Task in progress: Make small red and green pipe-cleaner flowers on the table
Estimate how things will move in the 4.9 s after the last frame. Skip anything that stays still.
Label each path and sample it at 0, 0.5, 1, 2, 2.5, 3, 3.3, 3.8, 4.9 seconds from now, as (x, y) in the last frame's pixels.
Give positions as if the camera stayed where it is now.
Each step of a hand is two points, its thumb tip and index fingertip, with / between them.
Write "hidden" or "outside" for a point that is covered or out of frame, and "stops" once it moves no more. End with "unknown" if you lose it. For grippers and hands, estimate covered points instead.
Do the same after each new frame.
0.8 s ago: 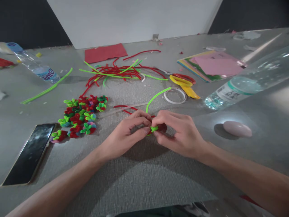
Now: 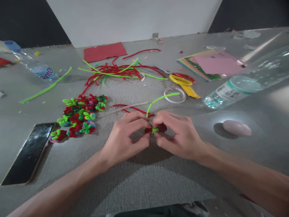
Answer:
red and green pipe-cleaner flower with long green stem: (154, 129) (154, 129) (154, 130) (153, 130) (152, 130) (150, 131) (150, 125) (149, 126) (152, 132)
left hand: (147, 132)/(153, 133) (148, 132)/(153, 133) (146, 133)/(152, 135) (145, 134)/(150, 136) (144, 134)/(150, 137) (143, 134)/(149, 137) (145, 132)/(150, 124) (145, 127)/(149, 131) (152, 138)/(156, 137)
right hand: (158, 134)/(159, 134) (158, 134)/(158, 135) (157, 134)/(157, 136) (156, 134)/(157, 135) (155, 135)/(156, 136) (155, 135)/(153, 134) (156, 129)/(155, 128) (152, 130)/(152, 128) (158, 132)/(155, 139)

